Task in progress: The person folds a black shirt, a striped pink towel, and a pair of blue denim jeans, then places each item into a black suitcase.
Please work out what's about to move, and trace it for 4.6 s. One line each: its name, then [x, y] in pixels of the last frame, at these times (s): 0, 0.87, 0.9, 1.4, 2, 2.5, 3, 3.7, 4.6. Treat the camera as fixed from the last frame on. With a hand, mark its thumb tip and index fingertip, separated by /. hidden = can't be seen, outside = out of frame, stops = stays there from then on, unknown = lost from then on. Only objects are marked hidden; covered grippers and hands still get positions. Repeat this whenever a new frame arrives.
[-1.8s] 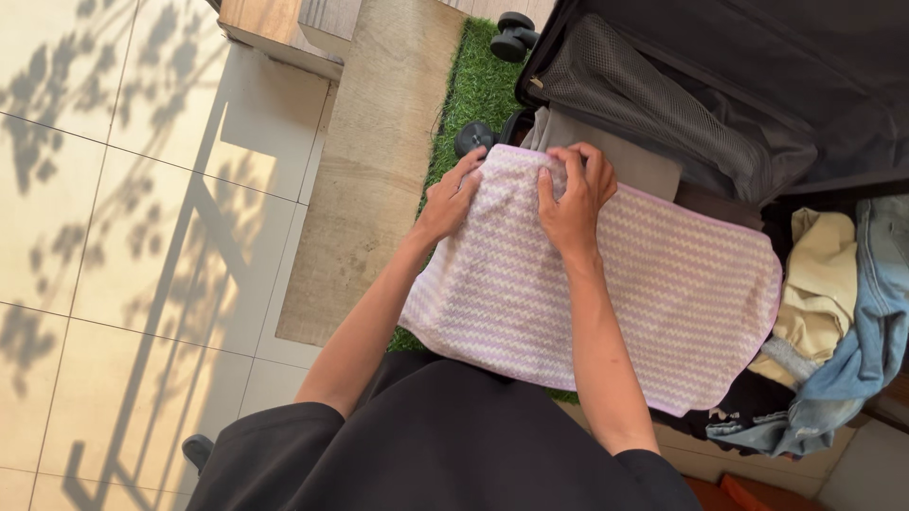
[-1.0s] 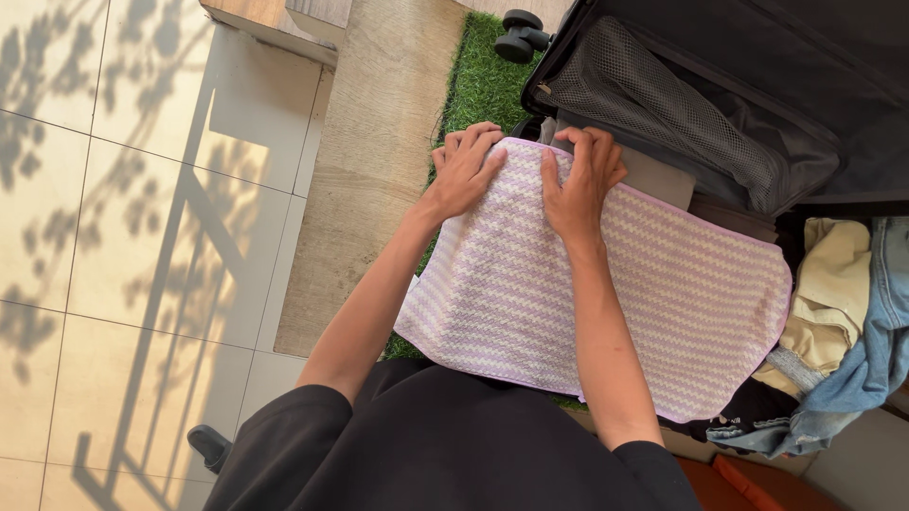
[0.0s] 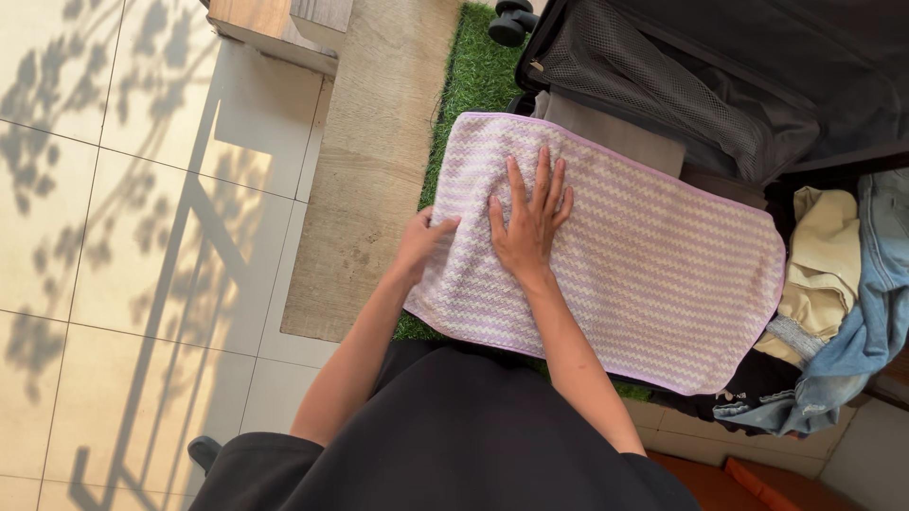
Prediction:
pink striped towel: [596, 258] [634, 275] [635, 275] [641, 270] [648, 278] [657, 280] [669, 270] [675, 265] [702, 273]
left hand: [458, 222]/[456, 215] [532, 278]/[542, 233] [530, 281]/[540, 235] [562, 345]/[574, 311] [576, 368]/[610, 337] [595, 375]/[627, 336] [631, 376]/[658, 333] [671, 384]/[690, 335] [611, 333]/[597, 289]
right hand: [492, 201]/[512, 161] [559, 183]/[560, 169] [567, 181]/[566, 171] [630, 173]/[619, 176] [660, 186]/[657, 188] [690, 197]/[682, 198] [721, 198]/[721, 190] [752, 207]/[754, 200] [603, 181]/[616, 137]

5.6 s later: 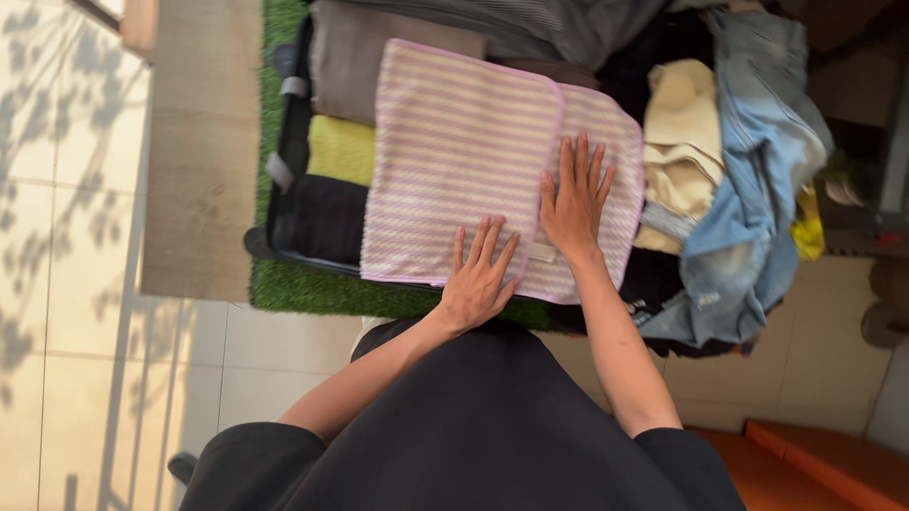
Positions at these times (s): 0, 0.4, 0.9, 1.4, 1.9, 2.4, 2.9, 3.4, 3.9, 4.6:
pink striped towel: [500, 173] [498, 185] [507, 188] [491, 183] [478, 176] [467, 169] [451, 162] [441, 157] [435, 157] [432, 158]
left hand: [517, 281]/[515, 234] [575, 306]/[575, 263] [611, 315]/[594, 266] [521, 258]/[510, 244] [524, 265]/[508, 233] [504, 260]/[486, 223] [464, 250]/[449, 212] [412, 238]/[394, 203] [379, 233]/[372, 223] [365, 233]/[367, 233]
right hand: [544, 175]/[568, 139] [602, 238]/[631, 217] [604, 235]/[627, 212] [538, 214]/[542, 186] [493, 158]/[541, 104] [512, 131]/[533, 92] [467, 114]/[487, 75] [407, 95]/[419, 53] [371, 90]/[385, 51] [387, 36]/[387, 33]

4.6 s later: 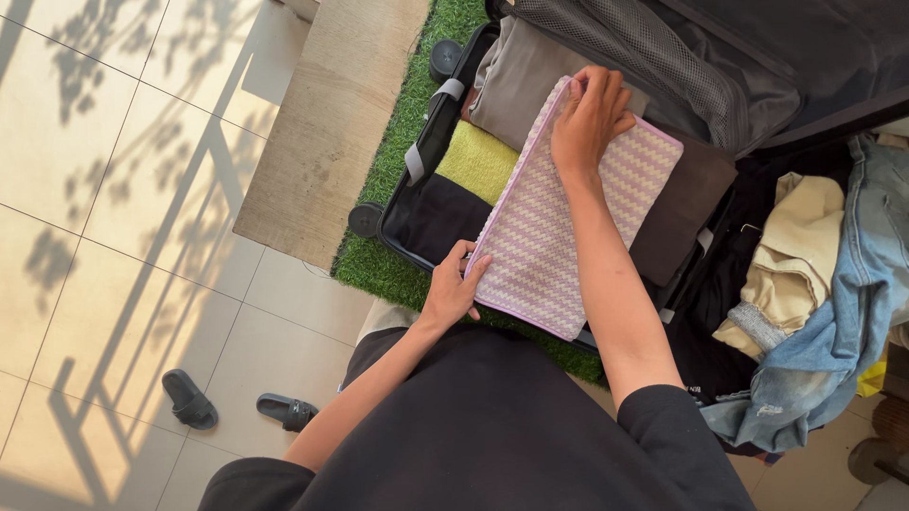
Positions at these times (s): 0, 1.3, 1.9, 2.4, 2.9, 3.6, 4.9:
pink striped towel: [575, 209] [560, 227] [555, 227] [555, 225] [557, 221] [570, 193] [581, 178]
left hand: [489, 258]/[484, 255] [474, 271]/[464, 274] [469, 270]/[454, 276] [470, 267]/[456, 250] [476, 250]/[485, 248] [494, 250]/[485, 231] [521, 192]/[506, 178]
right hand: [573, 84]/[575, 81] [514, 303]/[533, 276] [561, 315]/[592, 307] [562, 323]/[551, 319] [565, 326]/[566, 307] [599, 277]/[603, 266] [625, 231]/[614, 239]

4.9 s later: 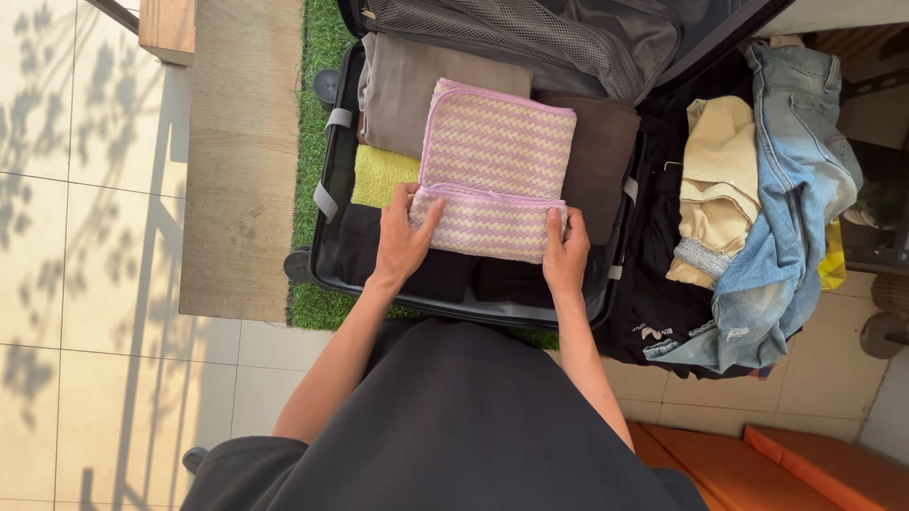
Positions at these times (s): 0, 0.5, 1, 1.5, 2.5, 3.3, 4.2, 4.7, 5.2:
pink striped towel: [494, 172] [495, 175] [494, 178] [494, 177] [499, 165] [502, 159] [510, 147] [513, 144] [510, 137]
left hand: [438, 205]/[422, 194] [432, 181]/[420, 181] [447, 199]/[406, 169] [474, 266]/[486, 216] [469, 226]/[491, 187] [442, 212]/[479, 187] [449, 168]/[452, 154] [452, 140]/[459, 133] [445, 103]/[440, 114]
right hand: [553, 210]/[548, 218] [559, 209]/[556, 216] [549, 221]/[570, 196] [498, 264]/[497, 211] [517, 239]/[504, 191] [535, 233]/[524, 193] [557, 200]/[561, 176] [571, 176]/[571, 162] [575, 141]/[570, 131]

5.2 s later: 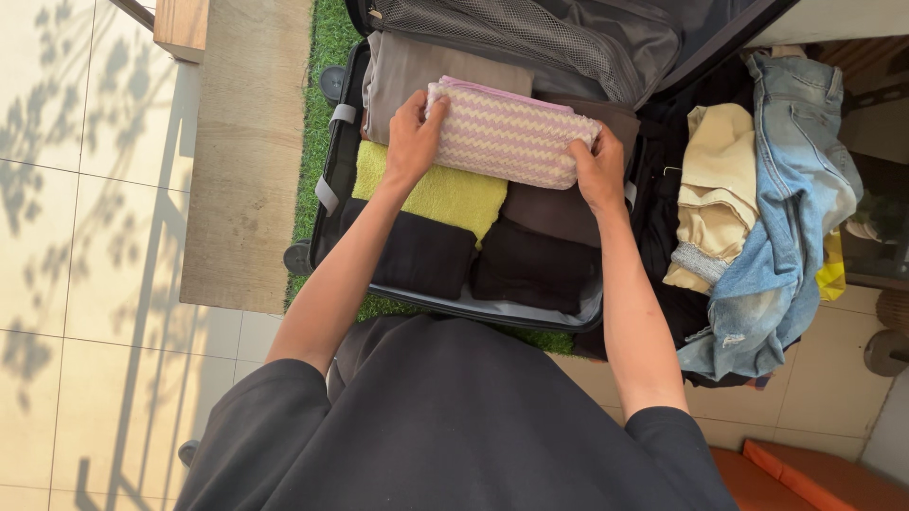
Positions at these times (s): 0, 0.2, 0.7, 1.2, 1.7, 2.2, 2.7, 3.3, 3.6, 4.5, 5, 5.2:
pink striped towel: [508, 135] [507, 134] [505, 133] [488, 151] [433, 191] [424, 195] [415, 202] [418, 192] [420, 189] [429, 217] stops
left hand: [445, 99]/[440, 110] [444, 89]/[433, 103] [445, 84]/[436, 94] [430, 94]/[419, 115] [368, 136]/[364, 156] [360, 138]/[362, 154] [321, 139]/[324, 142] [419, 209]/[423, 168] [419, 204]/[422, 163] [369, 235]/[361, 211] [437, 318]/[434, 298] [450, 329]/[449, 309]
right hand: [573, 142]/[568, 132] [575, 132]/[573, 123] [562, 134]/[579, 131] [545, 140]/[562, 144] [495, 181]/[504, 184] [491, 185]/[499, 188] [491, 195]/[522, 175] [424, 215]/[433, 175] [428, 213]/[456, 174] [502, 288]/[520, 264] [482, 332]/[490, 306] [477, 339]/[484, 312]

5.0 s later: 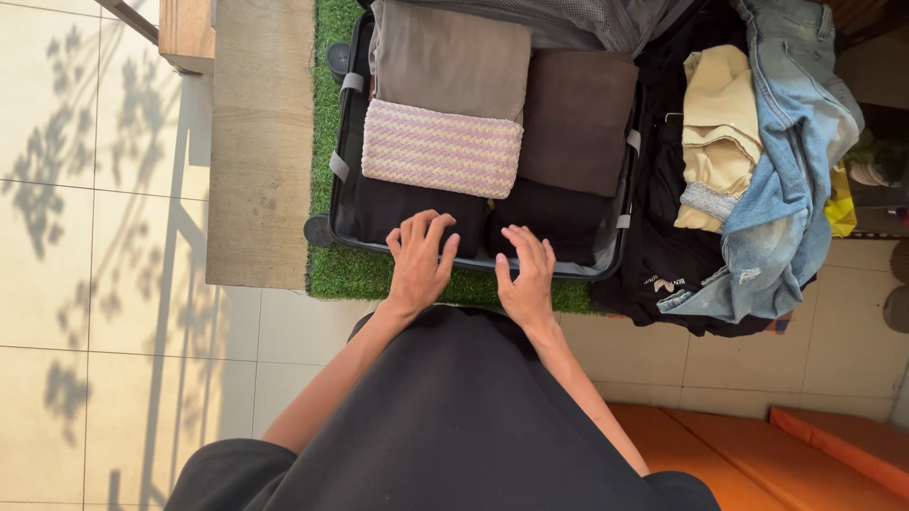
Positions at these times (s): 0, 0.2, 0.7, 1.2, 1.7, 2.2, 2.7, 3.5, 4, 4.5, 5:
blue denim jeans: [791, 163] [791, 163] [791, 163] [791, 163] [791, 163] [777, 179] [766, 194] [770, 189] [725, 216] [719, 219] [681, 224]
left hand: [455, 241]/[451, 221] [469, 251]/[466, 231] [490, 257]/[488, 234] [552, 261]/[555, 237] [684, 281]/[694, 253] [740, 275]/[725, 239] [712, 250]/[697, 252] [719, 215]/[726, 193] [693, 285]/[679, 277] [694, 186]/[674, 159] [632, 203]/[631, 171]
right hand: [501, 258]/[505, 232] [497, 265]/[500, 237] [504, 262]/[507, 231] [568, 262]/[577, 235] [689, 279]/[715, 261] [744, 271]/[800, 260] [761, 262]/[775, 262] [700, 257]/[700, 255] [782, 208]/[837, 207] [687, 227]/[709, 226] [678, 233]/[691, 227]

